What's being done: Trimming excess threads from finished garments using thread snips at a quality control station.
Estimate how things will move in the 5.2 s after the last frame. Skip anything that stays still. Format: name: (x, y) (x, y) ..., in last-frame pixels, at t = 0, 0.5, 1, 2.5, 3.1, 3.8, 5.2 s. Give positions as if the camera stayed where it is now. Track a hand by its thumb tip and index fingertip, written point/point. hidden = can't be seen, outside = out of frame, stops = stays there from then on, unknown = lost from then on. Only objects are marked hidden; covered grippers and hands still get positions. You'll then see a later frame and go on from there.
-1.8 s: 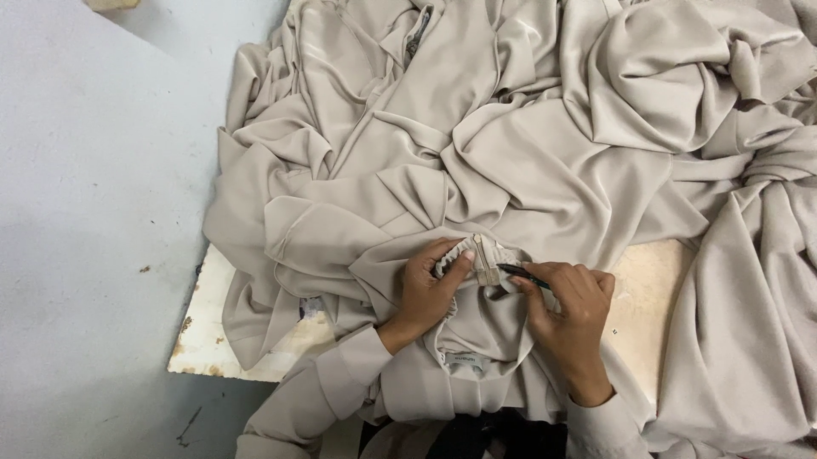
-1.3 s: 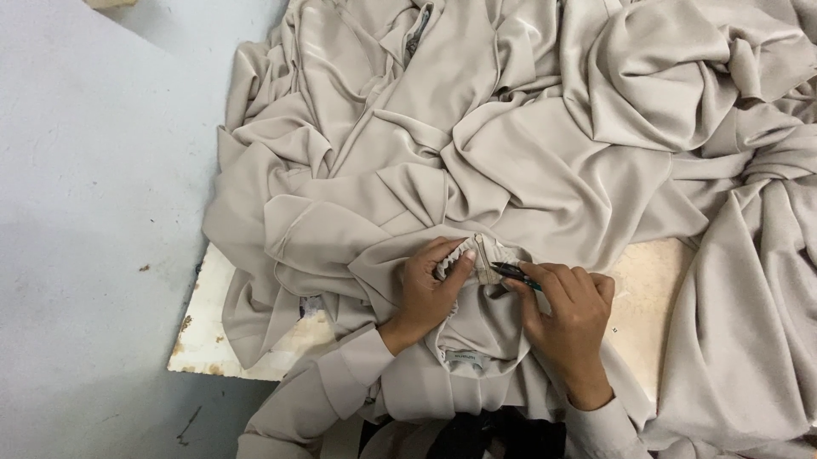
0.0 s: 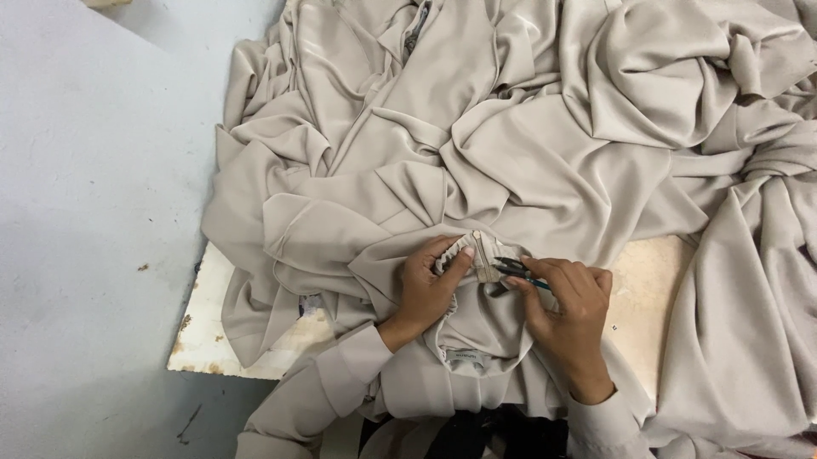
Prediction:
black and teal thread snips: (525, 273) (530, 275) (549, 281) (531, 306) (507, 281) (507, 277) (544, 337)
right hand: (511, 272)/(520, 260) (516, 271)/(525, 266) (528, 272)/(523, 265) (509, 302)/(519, 284) (512, 281)/(515, 270) (519, 279)/(517, 269) (517, 319)/(503, 326)

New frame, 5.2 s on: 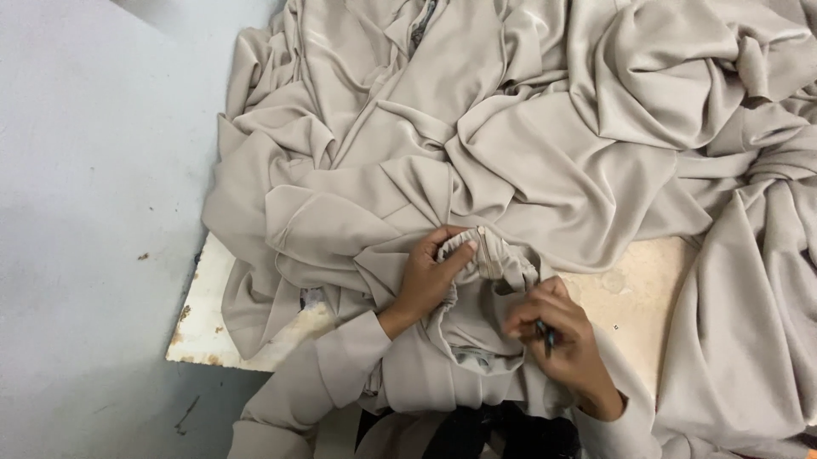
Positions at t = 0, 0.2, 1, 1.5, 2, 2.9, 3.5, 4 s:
black and teal thread snips: (546, 334) (529, 319) (520, 325) (610, 341) (588, 348) (596, 412) (636, 393) (652, 454)
beige garment with elastic waistband: (472, 316) (470, 321) (476, 335) (508, 360) (532, 384) (525, 439) (535, 419) (546, 451)
left hand: (473, 244)/(475, 242) (474, 247)/(473, 249) (490, 265)/(490, 259) (492, 278)/(488, 279) (524, 304)/(518, 302) (525, 363)/(520, 365) (528, 360)/(526, 349) (536, 390)/(531, 373)
right hand: (519, 315)/(505, 322) (493, 303)/(501, 288) (512, 283)/(511, 284) (565, 345)/(585, 317) (572, 354)/(580, 333) (588, 412)/(590, 401) (616, 395)/(623, 375) (611, 427)/(616, 424)

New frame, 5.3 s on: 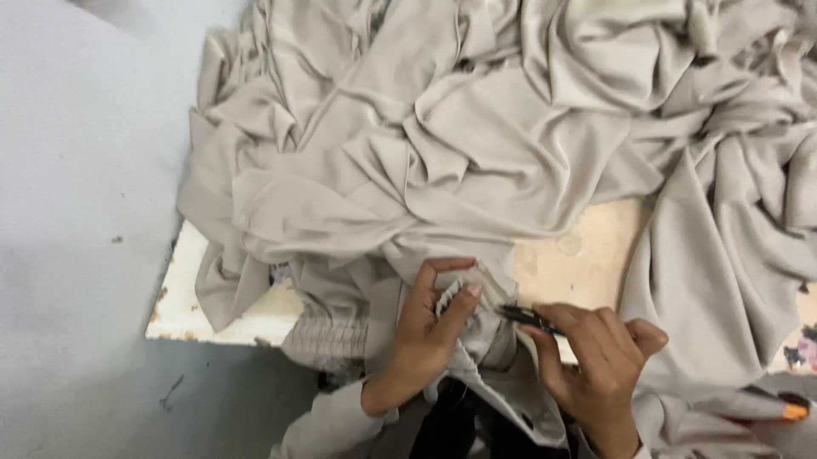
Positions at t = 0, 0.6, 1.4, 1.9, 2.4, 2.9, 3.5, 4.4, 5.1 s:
black and teal thread snips: (530, 319) (542, 335) (558, 340) (536, 337) (537, 285) (495, 297) (508, 303) (586, 232) (564, 287)
beige garment with elastic waistband: (483, 344) (474, 342) (472, 336) (467, 345) (468, 340) (466, 340) (459, 346) (477, 303) (466, 300)
left hand: (475, 285)/(476, 267) (464, 285)/(470, 263) (447, 277)/(467, 245) (457, 285)/(456, 298) (453, 276)/(445, 293) (456, 277)/(447, 296) (440, 295)/(437, 319) (397, 254)/(422, 260) (453, 305)/(456, 275)
right hand: (533, 313)/(540, 314) (508, 344)/(536, 316) (504, 316)/(505, 292) (489, 305)/(487, 296) (515, 303)/(524, 277) (496, 299)/(495, 292) (495, 308)/(501, 293) (549, 232)/(553, 242) (519, 271)/(518, 280)

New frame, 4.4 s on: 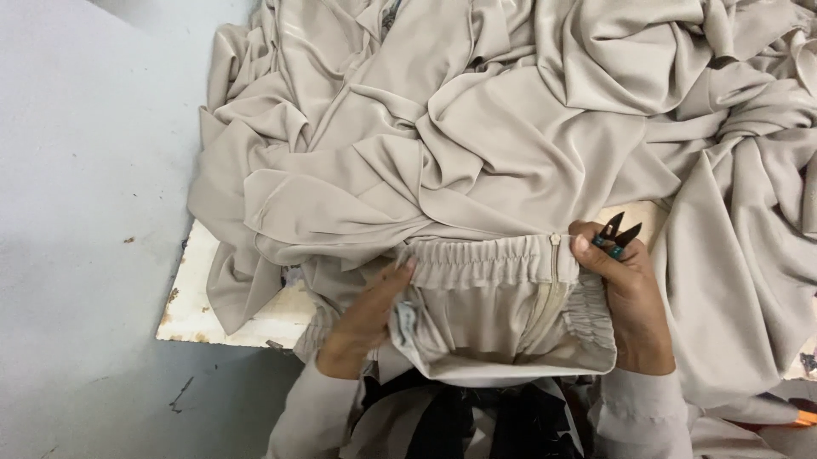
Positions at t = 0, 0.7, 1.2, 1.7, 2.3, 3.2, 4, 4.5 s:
black and teal thread snips: (613, 241) (592, 297) (580, 294) (537, 318) (506, 283) (506, 323) (557, 316) (509, 301)
beige garment with elastic waistband: (498, 311) (487, 308) (469, 301) (464, 301) (473, 307) (475, 311) stops
left hand: (415, 260)/(439, 266) (474, 314)/(476, 282) (456, 311)/(468, 269) (440, 265)/(452, 249) (460, 278)/(467, 252) (459, 279)/(481, 264) (461, 266)/(442, 247) (465, 263)/(472, 263)
right hand: (574, 240)/(578, 250) (544, 281)/(543, 289) (556, 278)/(553, 256) (507, 324)/(504, 291) (519, 280)/(521, 269) (513, 305)/(488, 282) (547, 317)/(549, 292) (541, 290)/(519, 283)

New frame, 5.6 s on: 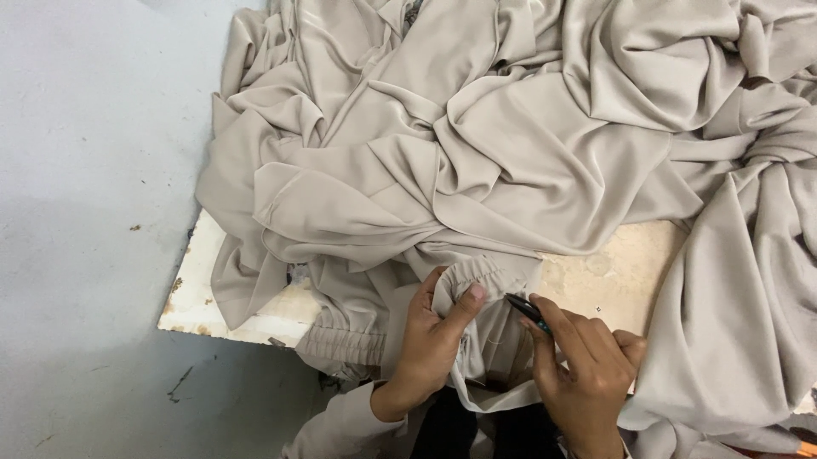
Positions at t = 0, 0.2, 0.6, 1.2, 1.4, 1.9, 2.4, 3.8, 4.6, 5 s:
black and teal thread snips: (529, 311) (529, 309) (613, 319) (617, 301) (573, 297) (568, 387) (526, 333) (555, 343) (513, 359) (557, 367)
beige garment with elastic waistband: (489, 331) (489, 332) (497, 333) (508, 336) (507, 331) (491, 336) (492, 342) (491, 342) (480, 341) (489, 339)
left hand: (479, 286)/(471, 270) (475, 287)/(467, 267) (468, 298)/(490, 278) (468, 312)/(476, 314) (455, 283)/(461, 279) (456, 277)/(454, 297) (461, 279)/(454, 305) (462, 288)/(470, 308) (465, 286)/(464, 307) (461, 282)/(456, 305)
right hand: (542, 312)/(537, 301) (544, 312)/(536, 303) (571, 302)/(563, 299) (557, 295)/(564, 289) (542, 288)/(544, 268) (511, 381)/(520, 360) (531, 332)/(530, 323) (515, 343)/(537, 314) (504, 332)/(506, 314) (531, 330)/(524, 334)

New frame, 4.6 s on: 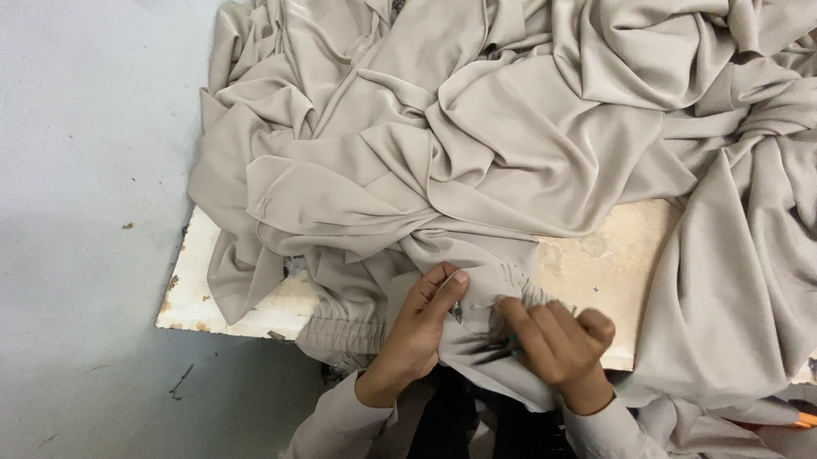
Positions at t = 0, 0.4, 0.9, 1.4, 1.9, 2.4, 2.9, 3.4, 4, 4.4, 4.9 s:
black and teal thread snips: (513, 343) (558, 349) (545, 357) (770, 321) (572, 335) (539, 338) (534, 333) (530, 339) (538, 328) (537, 346) (642, 355)
beige garment with elastic waistband: (480, 328) (489, 326) (486, 326) (452, 310) (484, 326) (471, 342) (473, 347) (476, 359) (476, 361) (442, 346) (475, 342)
left hand: (462, 273)/(463, 295) (459, 270)/(454, 293) (457, 275)/(458, 282) (383, 246)/(391, 234) (453, 305)/(442, 313) (422, 331)/(435, 348) (430, 353)/(444, 360) (431, 361)/(446, 378) (425, 360)/(431, 377) (383, 334)/(396, 352) (395, 339)/(403, 348)
right hand: (503, 317)/(505, 300) (530, 315)/(523, 319) (525, 331)/(516, 329) (754, 328)/(763, 288) (526, 294)/(529, 289) (522, 354)/(520, 327) (515, 341)/(516, 329) (508, 346)/(504, 342) (505, 351)/(489, 321) (509, 362)/(506, 330) (584, 336)/(566, 339)

